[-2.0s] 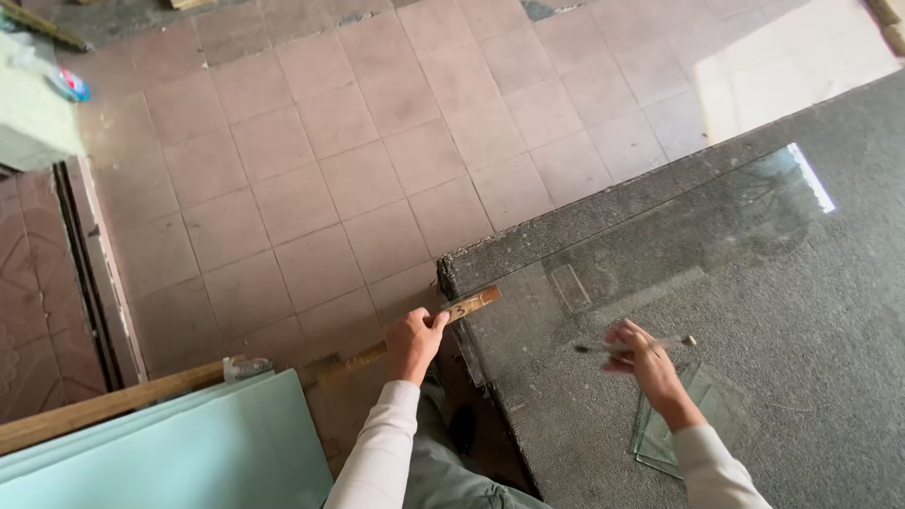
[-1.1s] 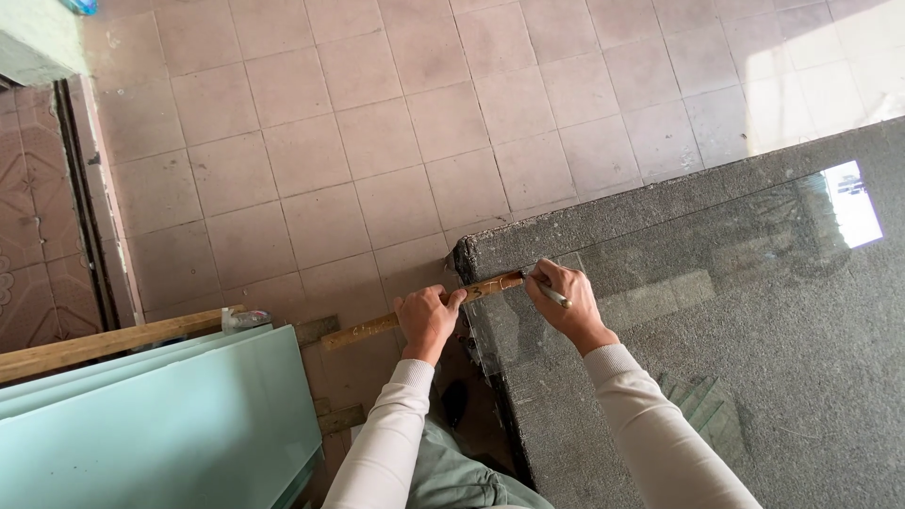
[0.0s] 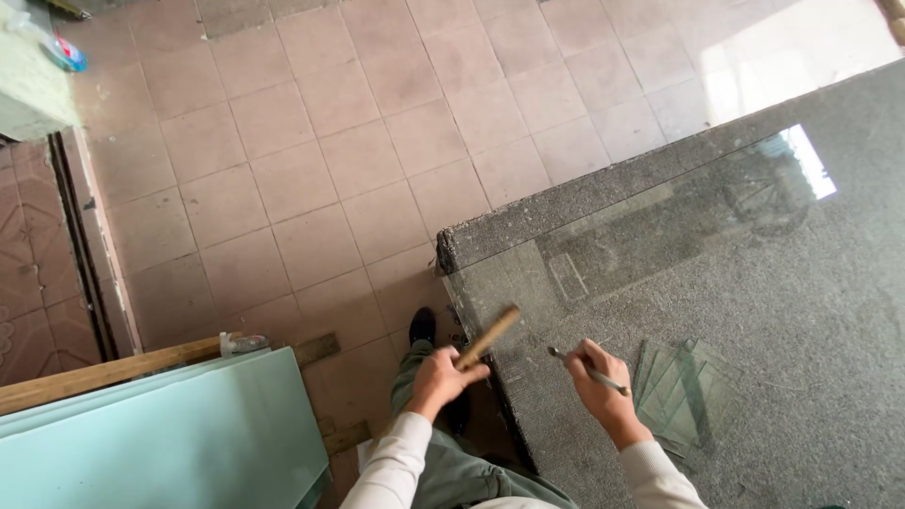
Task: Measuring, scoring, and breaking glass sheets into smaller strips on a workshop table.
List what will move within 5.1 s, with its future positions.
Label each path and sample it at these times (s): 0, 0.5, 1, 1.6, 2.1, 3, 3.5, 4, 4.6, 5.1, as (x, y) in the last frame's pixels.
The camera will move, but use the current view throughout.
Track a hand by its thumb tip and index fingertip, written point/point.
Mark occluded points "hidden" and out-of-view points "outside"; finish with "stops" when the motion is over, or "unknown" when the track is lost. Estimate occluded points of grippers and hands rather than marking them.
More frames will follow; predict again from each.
wooden measuring stick: (452, 368) (421, 320) (445, 395) (399, 305) (400, 291) (405, 293) (436, 387) (446, 319) (455, 389) (402, 306)
pen-shaped glass cutter: (590, 372) (627, 414) (537, 391) (756, 421) (588, 265) (517, 265) (571, 361) (624, 418) (585, 393) (764, 434)
long clear glass strip: (639, 243) (623, 247) (621, 247) (621, 247) (621, 247) (621, 247) (621, 247) (605, 255) (598, 260) (598, 260)
small clear glass rectangle: hidden hidden (492, 410) (699, 402) (672, 364) hidden hidden hidden hidden hidden
small clear glass rectangle: hidden hidden hidden hidden hidden hidden hidden hidden (544, 403) (715, 410)
left hand: (489, 368)/(461, 365) (433, 328)/(432, 329) (469, 406)/(463, 410) (435, 282)/(422, 291) (437, 272)/(424, 281) (442, 273)/(426, 283) (487, 360)/(465, 381) (462, 328)/(463, 328) (483, 407)/(469, 395) (435, 283)/(424, 298)
right hand: (571, 360)/(574, 369) (606, 412)/(589, 413) (515, 411)/(511, 412) (746, 427)/(744, 435) (574, 248)/(559, 257) (498, 254)/(503, 257) (547, 349)/(552, 351) (605, 415)/(582, 418) (566, 407)/(554, 410) (749, 442)/(748, 474)

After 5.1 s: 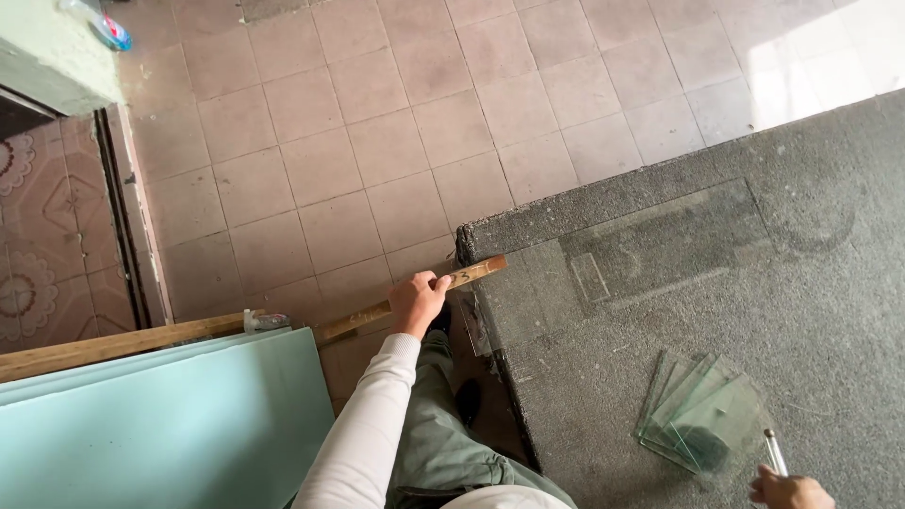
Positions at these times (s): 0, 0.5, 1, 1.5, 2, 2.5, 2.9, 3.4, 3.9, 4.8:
wooden measuring stick: (413, 298) (415, 288) (416, 285) (417, 284) (439, 382) (456, 311) (423, 371) (414, 317) (416, 292) (423, 289)
pen-shaped glass cutter: (776, 458) (623, 275) (535, 261) (531, 269) (570, 368) (628, 431) (537, 398) (765, 449) (745, 379) (539, 261)
long clear glass strip: (619, 264) (619, 264) (619, 264) (619, 264) (619, 264) (603, 271) (594, 272) stops
small clear glass rectangle: (725, 428) (709, 396) hidden hidden hidden hidden hidden hidden hidden hidden
small clear glass rectangle: hidden hidden hidden hidden hidden hidden (478, 399) (714, 424) (721, 417) hidden
left hand: (447, 278)/(435, 292) (451, 270)/(437, 282) (452, 267)/(437, 280) (453, 269)/(438, 280) (482, 359)/(466, 375) (469, 319)/(468, 317) (445, 381)/(443, 382) (441, 294)/(430, 312) (459, 274)/(441, 275) (460, 271)/(443, 283)
right hand: (760, 464)/(756, 497) (605, 255)/(590, 267) (512, 253)/(514, 253) (512, 257)/(517, 260) (548, 352)/(554, 360) (610, 426)/(590, 428) (515, 405)/(504, 392) (728, 435)/(722, 435) (722, 371)/(705, 363) (519, 256)/(521, 255)

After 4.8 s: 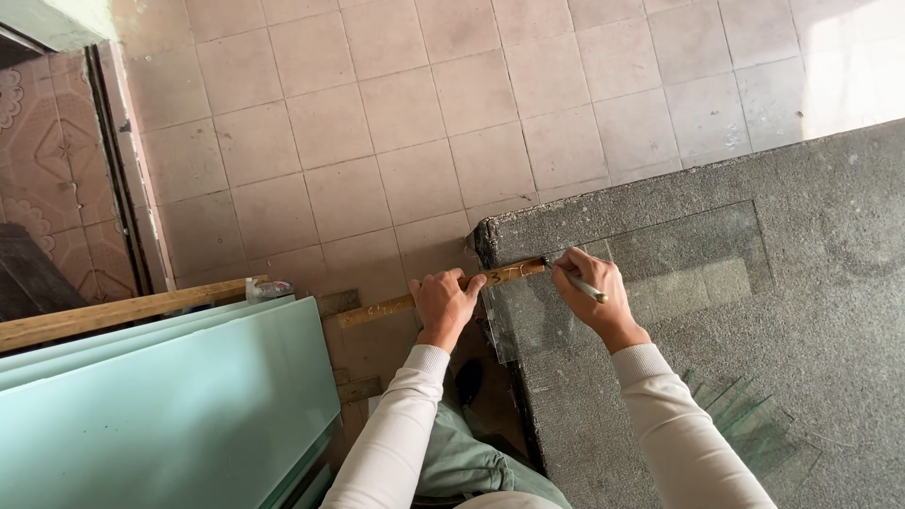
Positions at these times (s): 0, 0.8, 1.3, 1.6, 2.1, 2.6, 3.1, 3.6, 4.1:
wooden measuring stick: (441, 293) (472, 395) (487, 323) (416, 325) (466, 373) (477, 336) (468, 395) (499, 405) (399, 380)
pen-shaped glass cutter: (577, 281) (612, 404) (652, 465) (619, 456) (656, 459) (796, 508) (703, 389) (715, 377) (654, 367)
long clear glass strip: (625, 281) (625, 281) (615, 284) (591, 295) (599, 303) (606, 301) (620, 414) (605, 368) (617, 302)
small clear glass rectangle: hidden hidden hidden (456, 329) (600, 425) (758, 469) hidden hidden hidden
left hand: (483, 277)/(464, 287) (521, 379)/(497, 393) (504, 325)/(502, 324) (435, 336)/(434, 339) (489, 386)/(479, 381) (506, 315)/(505, 321) (488, 383)/(500, 395) (517, 389)/(531, 370) (400, 371)/(403, 387)
right hand: (555, 273)/(557, 272) (589, 385)/(594, 390) (630, 450)/(604, 441) (596, 447)/(577, 443) (633, 453)/(612, 445) (775, 506)/outside (649, 393)/(671, 327) (678, 382)/(691, 395) (648, 335)/(643, 328)

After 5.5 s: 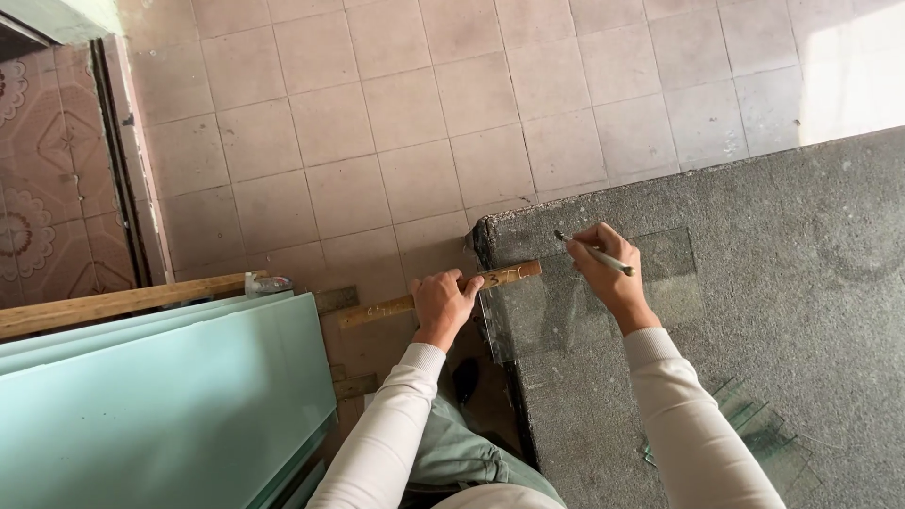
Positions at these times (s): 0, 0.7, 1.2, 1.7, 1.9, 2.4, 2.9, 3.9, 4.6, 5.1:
wooden measuring stick: (441, 294) (441, 291) (445, 296) (470, 402) (477, 348) (399, 340) (460, 334) (447, 288) stops
pen-shaped glass cutter: (595, 253) (575, 286) (571, 301) (618, 408) (642, 443) (574, 436) (724, 482) (650, 300) (605, 265) (579, 279)
long clear glass strip: (594, 293) (594, 293) (594, 293) (594, 293) (593, 306) (559, 303) (559, 303) (570, 301) (570, 293) (570, 293)
small clear glass rectangle: hidden hidden hidden hidden hidden (449, 343) (688, 444) (761, 456) hidden hidden
left hand: (479, 279)/(461, 288) (483, 277)/(463, 288) (486, 282)/(465, 294) (525, 389)/(495, 397) (505, 349)/(480, 353) (421, 337)/(420, 345) (478, 342)/(460, 324) (486, 275)/(469, 281) stops
right hand: (570, 247)/(575, 242) (551, 277)/(555, 277) (553, 284)/(558, 287) (594, 391)/(598, 395) (626, 424)/(613, 429) (559, 425)/(541, 423) (707, 468)/(686, 461) (625, 320)/(651, 304) (580, 252)/(583, 251) (561, 271)/(566, 271)

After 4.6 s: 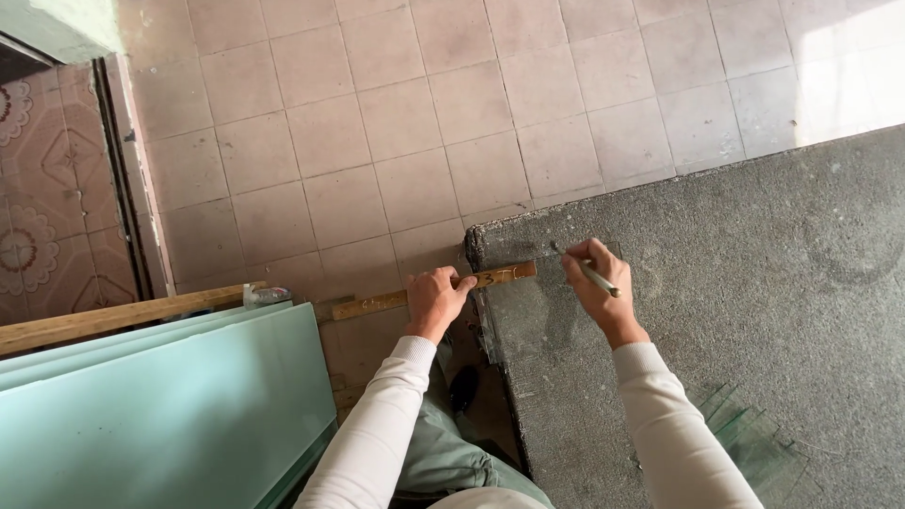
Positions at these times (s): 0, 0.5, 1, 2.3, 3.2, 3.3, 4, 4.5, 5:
wooden measuring stick: (434, 290) (435, 291) (440, 305) (388, 342) (479, 321) (469, 323) (416, 317) (425, 305) (426, 301)
pen-shaped glass cutter: (588, 271) (564, 286) (567, 308) (563, 355) outside (808, 502) (548, 300) (550, 300) (610, 303)
long clear glass strip: (552, 300) (552, 300) (552, 300) (524, 313) (523, 323) (523, 323) (511, 321) stops
small clear glass rectangle: hidden hidden hidden (433, 329) (737, 467) (738, 464) (770, 455) stops
left hand: (475, 279)/(458, 288) (477, 278)/(459, 288) (485, 294)/(464, 305) (409, 338)/(404, 336) (497, 325)/(489, 320) (485, 328)/(479, 326) (448, 300)/(434, 306) (462, 289)/(448, 293) (468, 289)/(452, 295)
right hand: (563, 260)/(566, 258) (545, 278)/(551, 279) (551, 292)/(555, 303) (571, 367)/(542, 337) (764, 488)/(756, 483) (777, 488)/(784, 500) (526, 323)/(555, 300) (528, 318)/(554, 294) (606, 288)/(594, 292)

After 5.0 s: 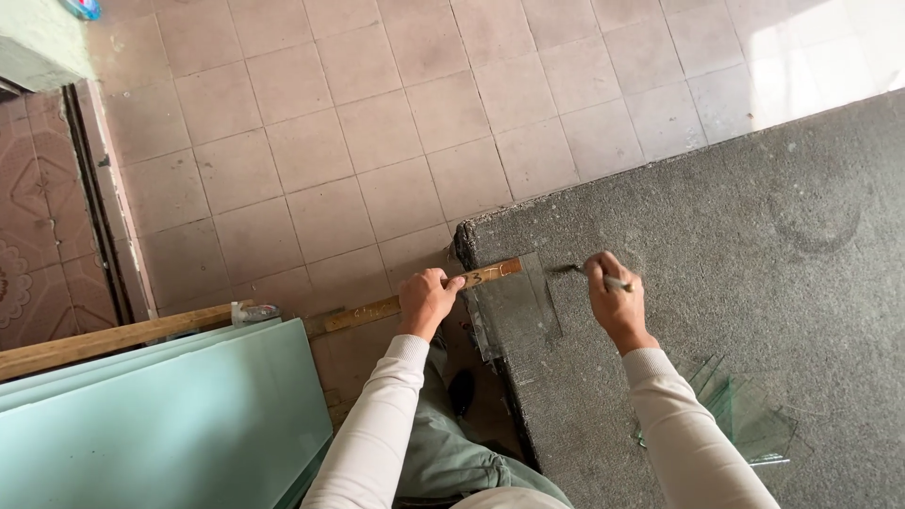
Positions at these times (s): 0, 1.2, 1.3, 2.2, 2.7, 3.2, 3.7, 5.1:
wooden measuring stick: (421, 294) (425, 289) (427, 290) (469, 332) (479, 380) (496, 487) (239, 445) outside
pen-shaped glass cutter: (600, 279) (548, 279) (549, 281) (601, 366) (640, 436) outside outside outside
long clear glass strip: (512, 304) (512, 304) (512, 304) (516, 315) (571, 419) outside (332, 488) outside
left hand: (462, 279)/(446, 287) (465, 276)/(449, 288) (466, 276)/(449, 288) (495, 338)/(476, 333) (515, 383)/(512, 386) (533, 501)/(524, 505) (285, 450)/(288, 452) outside
right hand: (594, 264)/(584, 269) (533, 272)/(538, 275) (533, 273)/(538, 277) (587, 373)/(576, 335) (596, 421)/(598, 440) outside (361, 507)/outside outside

